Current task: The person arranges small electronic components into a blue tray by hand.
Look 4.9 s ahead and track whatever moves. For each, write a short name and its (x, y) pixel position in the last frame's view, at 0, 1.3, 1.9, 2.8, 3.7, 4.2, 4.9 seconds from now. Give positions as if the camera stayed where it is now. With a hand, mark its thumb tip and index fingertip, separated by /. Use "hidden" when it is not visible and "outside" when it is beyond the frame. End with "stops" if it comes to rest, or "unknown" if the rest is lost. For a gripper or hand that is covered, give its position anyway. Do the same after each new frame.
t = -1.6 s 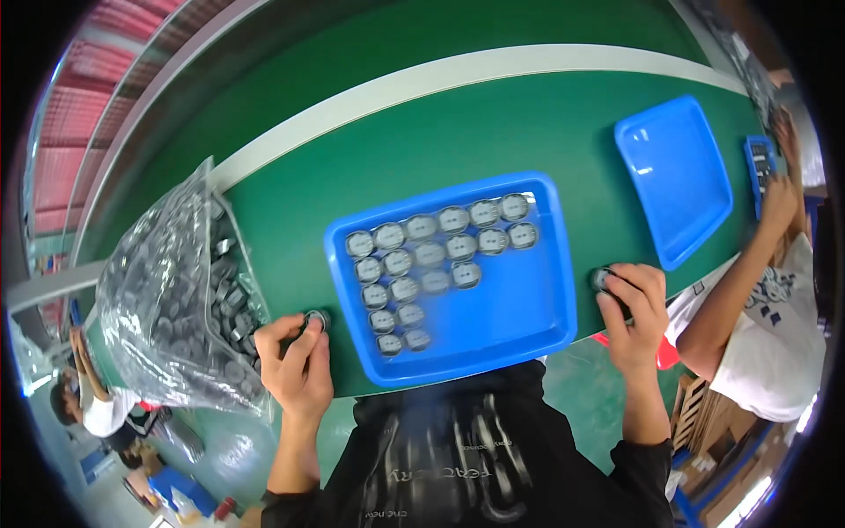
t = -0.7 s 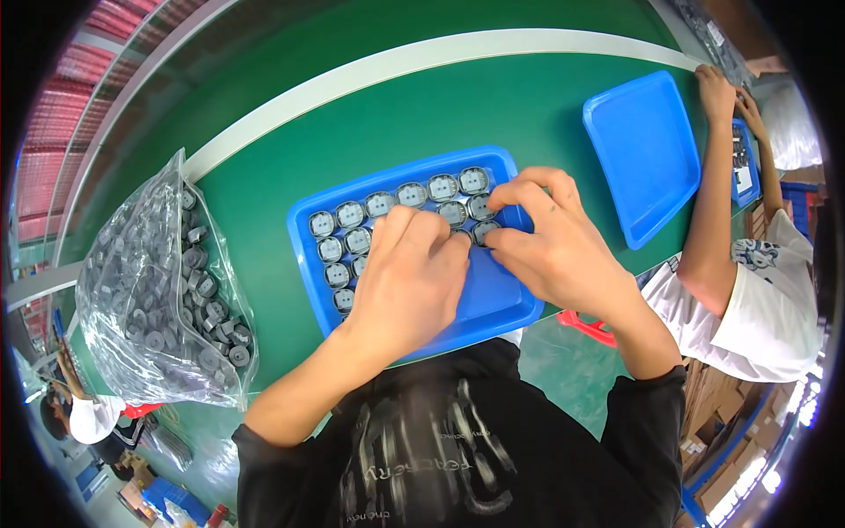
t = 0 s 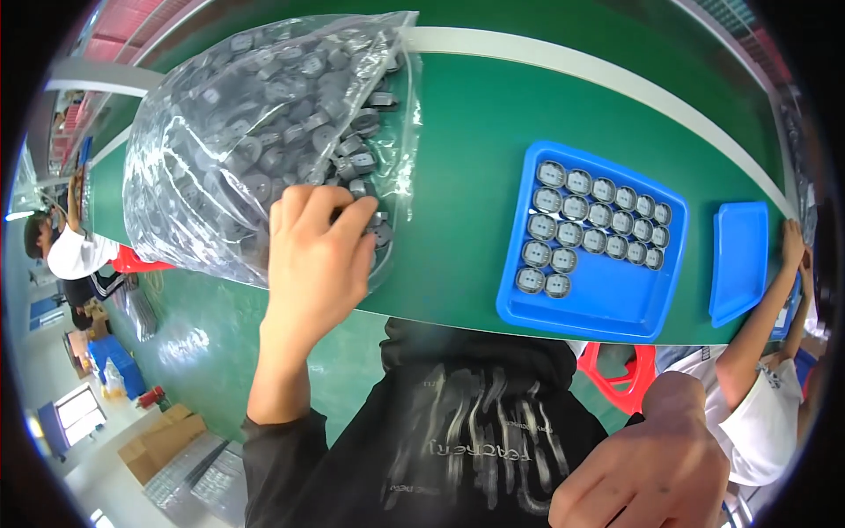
small grey round component: hidden (452, 232) (450, 236) (604, 273) (592, 266) stops
small grey round component: hidden (656, 300) (658, 293) (601, 280) (611, 271) stops
left hand: (362, 239)/(371, 206) (433, 238)/(436, 219) (428, 253)/(438, 235) (576, 284)/(591, 282) (367, 270)/(377, 243) (388, 260)/(391, 248) (491, 259)/(495, 243)
right hand: outside (666, 303)/(674, 303) (652, 309)/(664, 297) (610, 306)/(610, 295) (480, 275)/(477, 259) (410, 227)/(388, 207) (543, 146)/(534, 114)

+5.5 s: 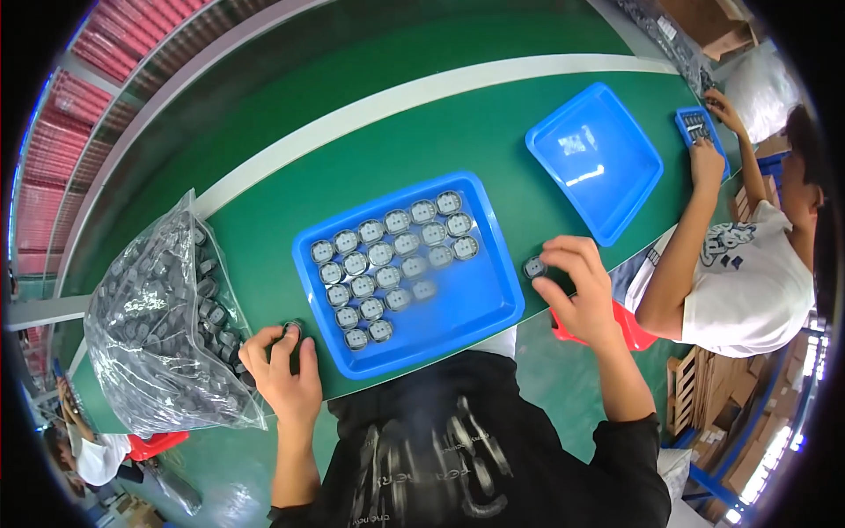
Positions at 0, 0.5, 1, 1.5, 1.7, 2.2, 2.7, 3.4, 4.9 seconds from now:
small grey round component: (292, 330) (469, 293) (451, 276) hidden hidden hidden hidden (450, 277) (450, 277)
small grey round component: (535, 268) (535, 266) (476, 270) hidden hidden hidden hidden (475, 267) (475, 267)
small grey round component: hidden hidden hidden hidden hidden hidden hidden (215, 336) (413, 315)
small grey round component: hidden hidden hidden hidden hidden (231, 269) (241, 242) (557, 265) (441, 304)
left hand: (299, 343)/(295, 331) (454, 321)/(460, 304) (448, 295)/(446, 290) (237, 338)/(226, 320) (237, 344)/(228, 326) (223, 328)/(216, 322) (206, 318)/(185, 295) (240, 338)/(219, 318) (407, 333)/(414, 319)
right hand: (537, 281)/(541, 262) (540, 281)/(542, 273) (490, 287)/(485, 280) (329, 302)/(299, 283) (238, 274)/(227, 258) (234, 283)/(219, 259) (251, 266)/(220, 245) (558, 282)/(553, 266) (459, 321)/(457, 316)

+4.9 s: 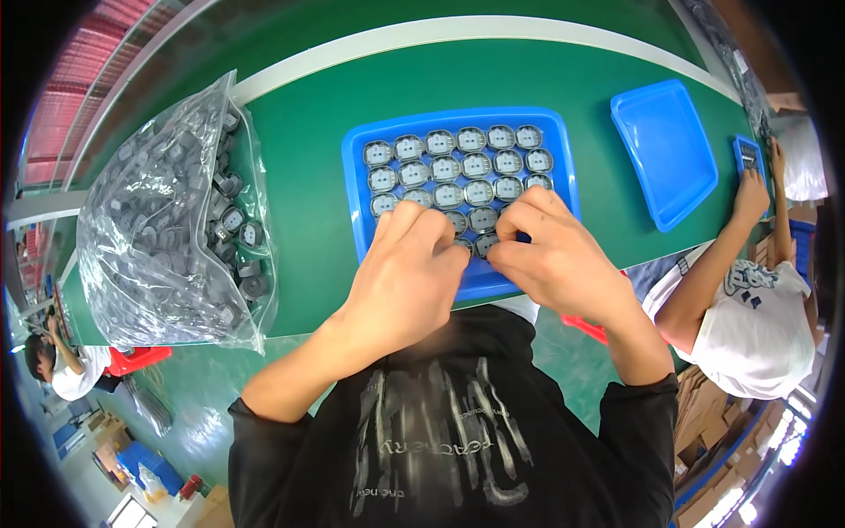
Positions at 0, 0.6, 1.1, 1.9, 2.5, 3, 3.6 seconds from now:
small grey round component: hidden hidden (256, 200) (320, 257) (520, 243) stops
small grey round component: hidden hidden (585, 169) (591, 231) (542, 244) stops
left hand: (446, 268)/(459, 254) (263, 281)/(253, 260) (244, 229)/(237, 212) (319, 275)/(317, 260) (505, 262)/(524, 249) (470, 265)/(479, 236) (472, 272)/(478, 202)
right hand: (505, 268)/(506, 262) (272, 245)/(261, 237) (584, 197)/(582, 157) (595, 250)/(596, 237) (553, 263)/(554, 256) (564, 255)/(563, 232) (561, 253)/(580, 208)

